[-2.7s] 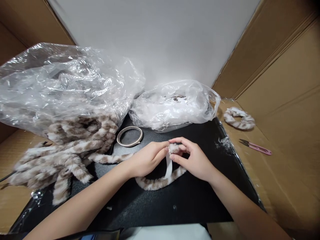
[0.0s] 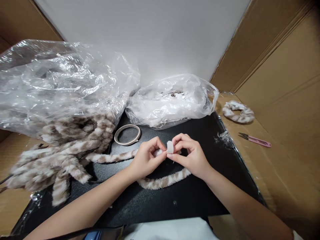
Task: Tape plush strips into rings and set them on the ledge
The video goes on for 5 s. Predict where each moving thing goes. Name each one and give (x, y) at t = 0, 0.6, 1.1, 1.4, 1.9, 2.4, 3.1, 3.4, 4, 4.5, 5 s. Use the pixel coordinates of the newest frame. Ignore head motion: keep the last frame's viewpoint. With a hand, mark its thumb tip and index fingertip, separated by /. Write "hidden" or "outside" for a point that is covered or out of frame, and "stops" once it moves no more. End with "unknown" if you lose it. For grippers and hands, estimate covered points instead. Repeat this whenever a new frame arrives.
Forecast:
brown and white plush strip: (148, 184) (144, 189) (143, 192) (143, 193) (147, 186) (152, 187) (152, 185) (152, 185) (149, 186) stops
short piece of white tape: (170, 148) (169, 158) (170, 159) (170, 162) (175, 160) (175, 159) (173, 147) (173, 148) (171, 152) stops
left hand: (170, 153)/(163, 154) (171, 153)/(165, 150) (169, 153)/(167, 151) (170, 154)/(165, 154) (166, 160)/(170, 162) (171, 168)/(174, 170) (168, 160)/(176, 159) (168, 156)/(174, 157) (171, 155)/(166, 158) (166, 151)/(164, 154) (168, 151)/(172, 153)
right hand: (167, 154)/(172, 157) (171, 151)/(169, 160) (170, 153)/(169, 159) (172, 155)/(172, 162) (175, 141)/(172, 150) (169, 154)/(169, 147) (171, 146)/(174, 143) (174, 146)/(175, 141) (176, 147)/(175, 147) (174, 151)/(170, 156) (175, 150)/(170, 153)

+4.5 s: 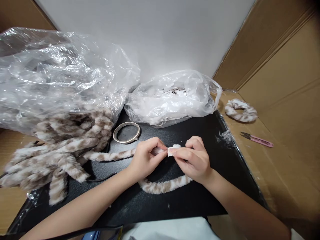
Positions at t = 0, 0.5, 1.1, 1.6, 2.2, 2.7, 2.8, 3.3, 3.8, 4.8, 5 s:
brown and white plush strip: (147, 187) (147, 186) (146, 194) (146, 197) (146, 196) (146, 192) (146, 192) (145, 194) (146, 192) (145, 195) (144, 200)
short piece of white tape: (170, 152) (171, 151) (169, 155) (169, 151) (167, 150) (169, 154) (169, 154) (174, 151) (163, 130) (158, 131) (162, 138)
left hand: (167, 150)/(165, 153) (169, 150)/(173, 152) (172, 152)/(168, 158) (171, 154)/(169, 155) (171, 154)/(166, 155) (166, 152)/(171, 150) (166, 151)/(169, 150) (166, 147)/(163, 153) (158, 131)/(156, 140) (153, 129)/(153, 139) (161, 135)/(159, 146)
right hand: (175, 150)/(171, 156) (176, 149)/(171, 153) (176, 152)/(172, 156) (176, 152)/(171, 152) (173, 152)/(172, 151) (171, 151)/(177, 143) (171, 151)/(177, 143) (178, 140)/(184, 133) (161, 167)/(157, 154) (179, 149)/(179, 133) (196, 142)/(196, 131)

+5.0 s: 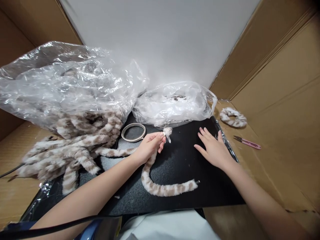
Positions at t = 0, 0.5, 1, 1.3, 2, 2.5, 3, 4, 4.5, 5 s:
brown and white plush strip: (152, 189) (151, 189) (172, 155) (169, 166) (172, 164) (172, 169) (172, 168) (174, 164) (174, 171) (181, 179)
short piece of white tape: (167, 137) (167, 135) (160, 126) (155, 124) (163, 130) (172, 133) (171, 132) hidden hidden (162, 157)
left hand: (167, 133)/(164, 143) (169, 136)/(169, 141) (160, 127)/(164, 131) (160, 128)/(161, 127) (168, 135)/(163, 135) (171, 139)/(170, 135) (171, 139)/(170, 137) (161, 133)/(164, 136) (165, 146)/(162, 154) (171, 150)/(166, 157)
right hand: (195, 143)/(195, 134) (190, 188)/(191, 185) (203, 131)/(203, 126) (178, 138)/(175, 142) (179, 137)/(177, 139) (175, 139)/(178, 143) (178, 138)/(179, 139) (174, 145)/(175, 149) (175, 146)/(172, 142) (169, 147)/(170, 148)

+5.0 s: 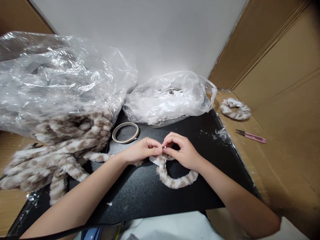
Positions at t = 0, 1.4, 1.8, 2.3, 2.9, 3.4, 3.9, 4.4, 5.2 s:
brown and white plush strip: (177, 183) (175, 168) (176, 167) (177, 174) (177, 172) (181, 169) (182, 165) (179, 165) (172, 167)
pink thread snips: (251, 136) (251, 136) (251, 136) (251, 136) (251, 136) (251, 136) (252, 137) (258, 128) (174, 145)
left hand: (165, 151)/(161, 158) (160, 149)/(162, 149) (163, 160)/(164, 166) (167, 153)/(171, 158) (166, 148)/(168, 153) (169, 150)/(169, 154) (167, 145)/(166, 148) (167, 143)/(167, 147) (169, 147)/(166, 151)
right hand: (162, 149)/(164, 149) (177, 146)/(177, 148) (176, 146)/(175, 142) (169, 144)/(169, 146) (172, 144)/(173, 146) (208, 124)/(207, 122) (246, 136)/(247, 137) (254, 126)/(254, 133) (173, 147)/(172, 151)

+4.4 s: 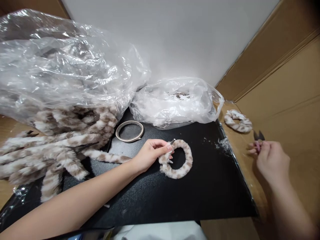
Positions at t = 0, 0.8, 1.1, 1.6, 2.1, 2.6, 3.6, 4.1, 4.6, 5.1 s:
brown and white plush strip: (185, 170) (177, 171) (178, 171) (179, 171) (179, 172) (179, 172) (179, 172) (186, 170) (183, 174) (181, 174)
pink thread snips: (260, 141) (180, 149) (180, 149) (181, 149) (181, 150) (180, 151) (181, 150) (259, 148) (263, 158) (263, 158)
left hand: (174, 147)/(172, 150) (175, 150)/(171, 154) (176, 151)/(171, 155) (176, 151)/(171, 155) (175, 152)/(171, 155) (175, 153)/(172, 155) (176, 151)/(171, 156) (175, 150)/(172, 155) (177, 149)/(173, 153) (175, 149)/(171, 139)
right hand: (256, 138)/(255, 145) (178, 151)/(177, 155) (178, 151)/(177, 155) (178, 151)/(179, 157) (177, 151)/(177, 156) (176, 151)/(175, 154) (179, 151)/(179, 156) (253, 145)/(257, 150) (163, 124)/(161, 126) (138, 112)/(139, 117)

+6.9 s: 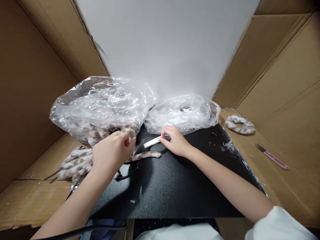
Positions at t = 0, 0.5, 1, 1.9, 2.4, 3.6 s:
brown and white plush strip: (127, 133) (167, 145) (179, 151) (170, 144) (165, 137) (172, 162)
thin roll of tape: (134, 148) (160, 159) hidden hidden hidden (151, 138)
long piece of white tape: (153, 142) (174, 148) (184, 158) (177, 157) (177, 155) hidden
left hand: (136, 139)/(128, 147) (174, 155)/(166, 162) (180, 163)/(171, 166) (174, 156)/(166, 162) (169, 145)/(160, 155) (161, 140)/(163, 144)
right hand: (161, 139)/(162, 141) (184, 144)/(187, 147) (198, 152)/(197, 158) (176, 156)/(180, 157) (183, 160)/(180, 163) unknown

